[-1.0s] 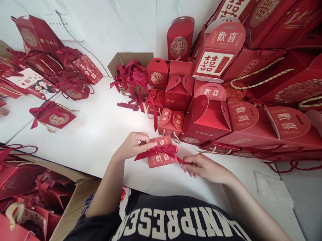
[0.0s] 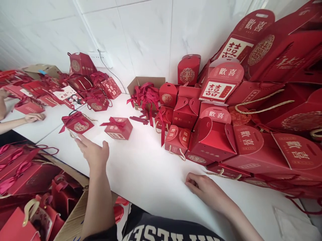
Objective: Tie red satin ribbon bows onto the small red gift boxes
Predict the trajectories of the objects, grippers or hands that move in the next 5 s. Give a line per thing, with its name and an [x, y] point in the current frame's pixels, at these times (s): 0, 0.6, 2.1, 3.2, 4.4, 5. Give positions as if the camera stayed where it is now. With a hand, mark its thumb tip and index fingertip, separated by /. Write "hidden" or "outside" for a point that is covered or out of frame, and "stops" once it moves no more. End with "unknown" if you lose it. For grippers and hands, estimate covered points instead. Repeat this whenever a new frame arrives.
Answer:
small pinkish-red gift box with lettering and bow: [119, 129] [106, 113] [102, 110] stops
small plain red gift box with rounded flaps: [211, 142] [211, 142] [165, 169] [169, 165] [166, 163] [167, 158]
left hand: [106, 138]/[80, 133] [122, 125]/[117, 120] [164, 165]/[166, 163] [164, 183]/[163, 165] [166, 175]/[164, 150] [161, 154]/[164, 142]
right hand: [188, 182]/[191, 189] [188, 181]/[191, 187] [174, 151]/[169, 151] [176, 168]/[177, 164] [175, 167]/[168, 154] [176, 163]/[169, 154]

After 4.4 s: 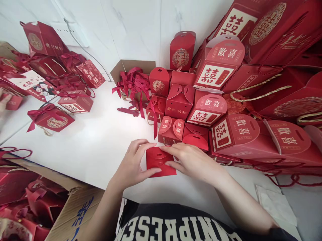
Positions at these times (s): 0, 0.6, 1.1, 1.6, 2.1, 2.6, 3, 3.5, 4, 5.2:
red satin ribbon: [154, 115] [154, 115] [154, 115] [153, 117] [164, 150] [169, 158] [173, 160] [172, 165] [162, 161] [169, 155]
left hand: [160, 170]/[156, 145] [154, 149]/[156, 136] [146, 98]/[146, 90] [143, 99]/[145, 97] [166, 155]/[159, 142] [160, 160]/[160, 173] [156, 168]/[155, 177] [169, 176]/[173, 174] [150, 158]/[158, 161] [169, 126]/[164, 111]
right hand: [169, 162]/[161, 148] [170, 157]/[163, 148] [179, 154]/[175, 151] [180, 151]/[177, 150] [180, 157]/[185, 163] [200, 150]/[195, 149] [206, 148]/[204, 151] [181, 158]/[172, 155] [177, 165]/[175, 168] [169, 168]/[168, 170]

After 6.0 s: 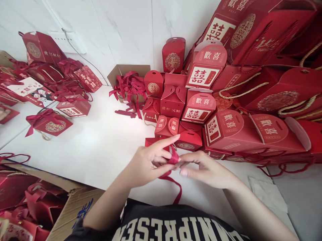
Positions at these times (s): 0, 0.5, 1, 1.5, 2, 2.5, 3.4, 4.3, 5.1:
small plain red gift box with rounded flaps: [153, 145] [153, 145] [161, 152] [161, 153] [161, 154] [162, 154] [162, 158] stops
red satin ribbon: [172, 164] [175, 165] [168, 168] [172, 171] [170, 171] [168, 166] [166, 168] [167, 170] [164, 159]
left hand: [174, 169]/[176, 137] [166, 171]/[165, 148] [164, 162]/[161, 157] [166, 170]/[163, 160] [159, 154]/[160, 164] [163, 155]/[157, 168] [156, 144]/[156, 148] [150, 147]/[151, 149] [130, 128]/[129, 133]
right hand: [178, 180]/[170, 172] [182, 151]/[179, 151] [170, 163]/[181, 179] [170, 164]/[171, 182] [172, 166]/[172, 183] [170, 162]/[167, 176] [164, 159]/[167, 154] [155, 146]/[157, 154] [175, 147]/[172, 147]

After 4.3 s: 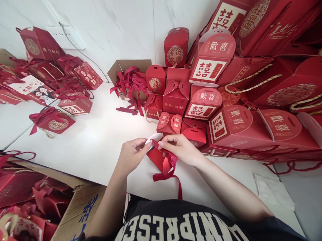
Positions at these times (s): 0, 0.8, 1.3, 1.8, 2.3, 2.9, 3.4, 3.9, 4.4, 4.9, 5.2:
small plain red gift box with rounded flaps: [161, 155] [163, 154] [162, 153] [163, 157] [170, 153] [172, 156] stops
red satin ribbon: [170, 167] [167, 156] [172, 164] [182, 164] [169, 150] [173, 150] [188, 147] [181, 120] [182, 117] [180, 118] [180, 119]
left hand: [152, 144]/[153, 146] [131, 125]/[131, 131] [152, 140]/[156, 134] [159, 149]/[146, 152] [143, 144]/[141, 144] [145, 154]/[146, 151] [161, 113]/[165, 118] [182, 121]/[178, 121] [180, 124]/[175, 124] [181, 124]/[172, 121] [180, 124]/[172, 122]
right hand: [157, 143]/[159, 151] [178, 144]/[175, 144] [178, 160]/[177, 167] [175, 159]/[178, 167] [187, 146]/[193, 153] [203, 126]/[210, 117] [205, 114]/[239, 79] [183, 127]/[213, 75] [190, 117]/[189, 118] [184, 122]/[190, 125] [184, 122]/[187, 121]

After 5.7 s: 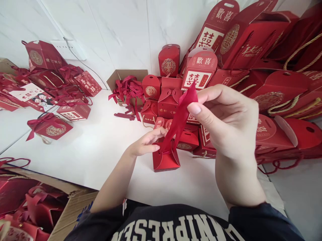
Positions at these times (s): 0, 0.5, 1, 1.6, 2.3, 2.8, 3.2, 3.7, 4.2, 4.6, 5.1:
small plain red gift box with rounded flaps: [166, 157] [168, 160] [169, 160] [173, 161] [172, 161] [174, 159] [170, 157] [174, 158] [172, 160] [172, 158] [171, 158]
red satin ribbon: [180, 117] [176, 124] [180, 121] [159, 141] [163, 146] [176, 143] [173, 156] [171, 150] [158, 164] [159, 164] [162, 166]
left hand: [163, 151]/[171, 142] [168, 160]/[172, 159] [170, 156]/[172, 155] [174, 157]/[175, 158] [174, 157]/[171, 160] [174, 157]/[176, 158] [174, 152]/[174, 159] [173, 154]/[174, 157] stops
right hand: [188, 104]/[193, 110] [182, 111]/[185, 116] [188, 109]/[189, 112] [149, 123]/[146, 123] [169, 151]/[166, 149] [185, 133]/[185, 126] [176, 176]/[167, 179] [140, 194]/[138, 189] [175, 153]/[176, 154] [186, 156]/[179, 156] [185, 167]/[180, 166]

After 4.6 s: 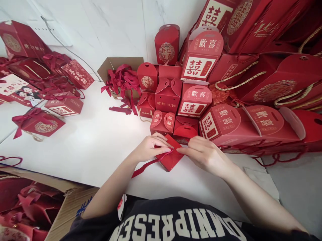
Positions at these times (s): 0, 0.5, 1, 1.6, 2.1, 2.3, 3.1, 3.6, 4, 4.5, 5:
red satin ribbon: [156, 161] [159, 162] [161, 160] [173, 160] [165, 159] [165, 159] [168, 159] stops
left hand: [170, 151]/[173, 151] [171, 152]/[174, 151] [170, 152]/[171, 151] [167, 150]/[170, 150] [163, 150]/[167, 149] stops
right hand: [185, 152]/[178, 152] [184, 163]/[179, 162] [176, 155]/[171, 149] [177, 151]/[170, 147] [172, 147]/[166, 148] [171, 149]/[167, 150] [174, 148]/[166, 146] [173, 149]/[168, 150] [173, 149]/[167, 150] [175, 146]/[168, 142] [173, 150]/[168, 150]

